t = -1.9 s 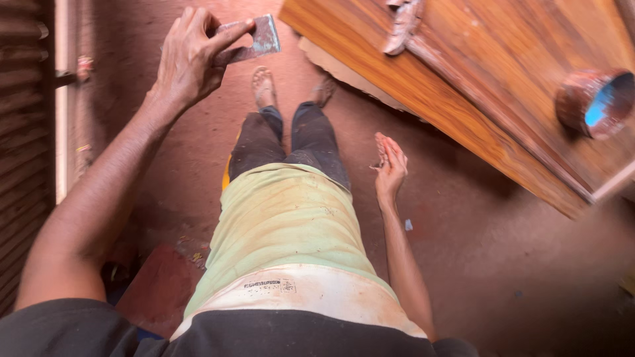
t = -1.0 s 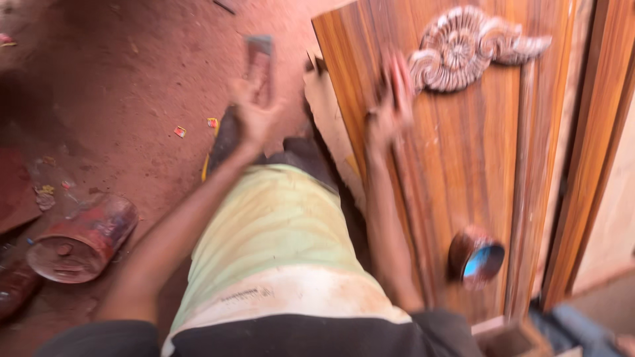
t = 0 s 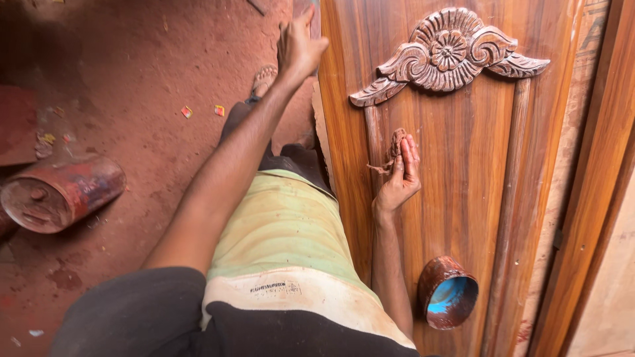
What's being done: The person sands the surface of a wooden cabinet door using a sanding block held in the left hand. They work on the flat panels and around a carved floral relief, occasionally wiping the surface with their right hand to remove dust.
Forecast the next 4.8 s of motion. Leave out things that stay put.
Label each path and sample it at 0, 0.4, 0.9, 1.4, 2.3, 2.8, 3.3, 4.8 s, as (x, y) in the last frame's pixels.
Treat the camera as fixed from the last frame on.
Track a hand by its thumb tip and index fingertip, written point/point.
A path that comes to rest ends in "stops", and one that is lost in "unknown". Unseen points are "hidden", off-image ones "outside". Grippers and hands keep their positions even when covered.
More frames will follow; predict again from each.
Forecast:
flat rectangular sanding block: (307, 20) (316, 30) (315, 23) (314, 57) (247, 113) (274, 148) (318, 178) (340, 203)
small reddish-stained rag: (397, 147) (401, 143) (397, 135) (386, 131) (314, 63) (354, 248) (360, 249) (375, 294)
left hand: (314, 50)/(306, 16) (320, 50)/(312, 16) (322, 53)/(314, 19) (320, 78)/(316, 42) (258, 136)/(244, 99) (245, 144)/(287, 149) (303, 171)/(326, 181) (315, 203)/(349, 209)
right hand: (399, 155)/(404, 137) (403, 152)/(410, 132) (401, 147)/(407, 129) (390, 142)/(394, 124) (321, 84)/(315, 55) (354, 251)/(362, 247) (349, 252)/(362, 245) (373, 301)/(380, 296)

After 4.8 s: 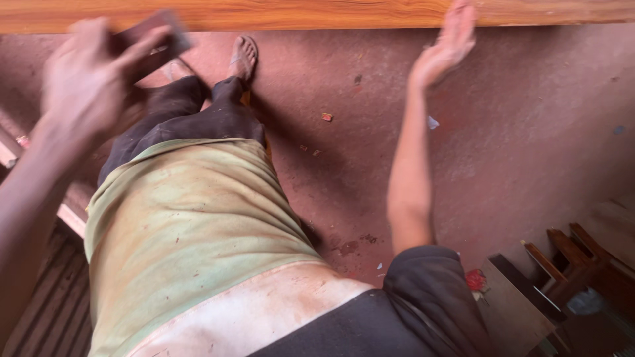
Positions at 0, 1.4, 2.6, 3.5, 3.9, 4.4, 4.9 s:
flat rectangular sanding block: (149, 46) (86, 62) (99, 60) (100, 46) (99, 47) (100, 36) (102, 33)
small reddish-stained rag: (456, 15) outside (212, 76) (202, 80) (202, 83) (199, 81) (192, 73)
left hand: (138, 91)/(163, 34) (93, 113)/(63, 54) (132, 99)/(82, 48) (145, 86)/(84, 35) (138, 84)/(78, 31) (141, 81)/(85, 27) (143, 74)/(87, 23)
right hand: (460, 28)/(471, 4) (260, 22)/outside (230, 88)/(206, 79) (225, 98)/(200, 82) (223, 98)/(199, 82) (221, 98)/(197, 82) (215, 90)/(188, 73)

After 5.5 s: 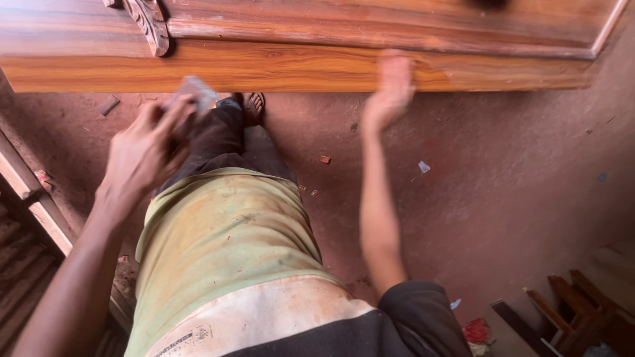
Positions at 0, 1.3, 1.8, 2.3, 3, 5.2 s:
flat rectangular sanding block: (189, 104) (225, 82) (232, 112) (194, 105) (327, 66) (174, 100)
small reddish-stained rag: (395, 62) (349, 68) (419, 81) (423, 73) (477, 75) (302, 74)
left hand: (190, 144)/(187, 97) (219, 123)/(229, 73) (227, 143)/(233, 99) (182, 125)/(201, 95) (309, 83)/(335, 58) (179, 127)/(173, 91)
right hand: (391, 78)/(396, 56) (353, 95)/(338, 70) (406, 89)/(414, 76) (418, 84)/(421, 66) (463, 81)/(473, 61) (298, 93)/(297, 76)

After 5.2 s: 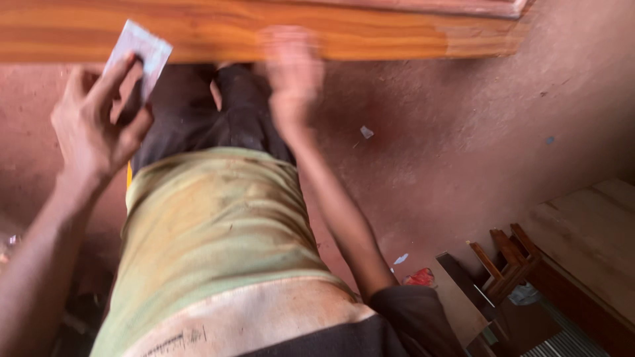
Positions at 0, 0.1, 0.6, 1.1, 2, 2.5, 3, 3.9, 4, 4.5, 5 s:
flat rectangular sanding block: (134, 69) (140, 67) (186, 68) (204, 50) (272, 53) (65, 71) (100, 73) (153, 61) (175, 56) (155, 38) (192, 37)
small reddish-stained rag: (288, 42) (199, 58) (451, 69) (426, 87) (407, 63) (188, 38) (255, 37) (373, 21) (240, 1) (445, 17) (309, 42)
left hand: (143, 103)/(132, 59) (144, 108)/(141, 65) (180, 90)/(198, 53) (195, 63)/(222, 36) (235, 71)/(265, 48) (92, 109)/(47, 57) (128, 110)/(84, 64) (176, 104)/(150, 50) (190, 102)/(167, 50) (177, 85)/(148, 29) (204, 79)/(186, 27)
right hand: (283, 64)/(283, 44) (221, 89)/(196, 73) (455, 78)/(463, 60) (424, 96)/(428, 79) (405, 80)/(408, 57) (208, 59)/(188, 37) (275, 67)/(259, 45) (367, 50)/(367, 24) (247, 36)/(241, 2) (433, 34)/(454, 18) (320, 51)/(306, 35)

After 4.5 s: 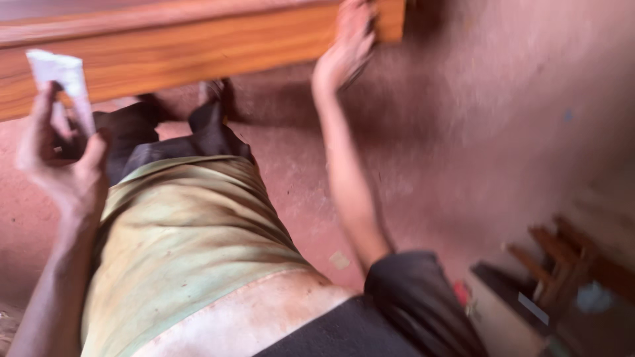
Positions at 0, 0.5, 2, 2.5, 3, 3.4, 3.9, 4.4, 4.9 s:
flat rectangular sanding block: (62, 99) (99, 90) (134, 103) (63, 137) (57, 163) (212, 74) (280, 54) (279, 56) (210, 86)
small reddish-stained rag: (355, 12) (228, 68) (199, 55) (250, 39) (205, 75) (354, 103) (318, 134) (320, 132) (282, 80)
left hand: (98, 137)/(52, 92) (124, 125)/(91, 82) (134, 139)/(128, 96) (73, 170)/(46, 132) (71, 187)/(48, 152) (196, 94)/(219, 61) (254, 60)/(250, 58) (261, 69)/(259, 63) (201, 114)/(217, 75)
right hand: (350, 30)/(365, 10) (240, 73)/(223, 62) (212, 74)/(199, 54) (243, 63)/(227, 36) (228, 92)/(196, 73) (360, 104)/(360, 96) (317, 141)/(327, 122) (318, 140)/(326, 123) (284, 99)/(276, 80)

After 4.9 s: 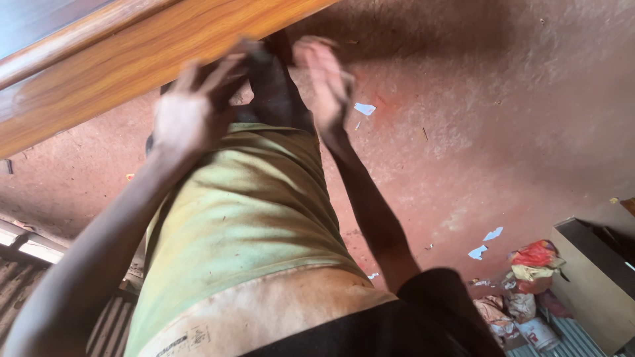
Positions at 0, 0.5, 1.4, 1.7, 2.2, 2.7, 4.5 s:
flat rectangular sanding block: (233, 69) (153, 68) (137, 66) (124, 65) (122, 72) (122, 89) (75, 222)
small reddish-stained rag: (312, 51) (265, 31) outside (272, 0) outside outside hidden
left hand: (228, 100)/(239, 56) (167, 101)/(143, 57) (158, 107)/(125, 61) (149, 102)/(108, 61) (140, 98)/(103, 60) (139, 114)/(112, 85) (115, 215)/(66, 221)
right hand: (315, 72)/(304, 51) (287, 34)/(285, 18) (288, 26)/outside (291, 30)/outside (305, 32)/outside (320, 46)/(292, 16) (65, 96)/(29, 66)

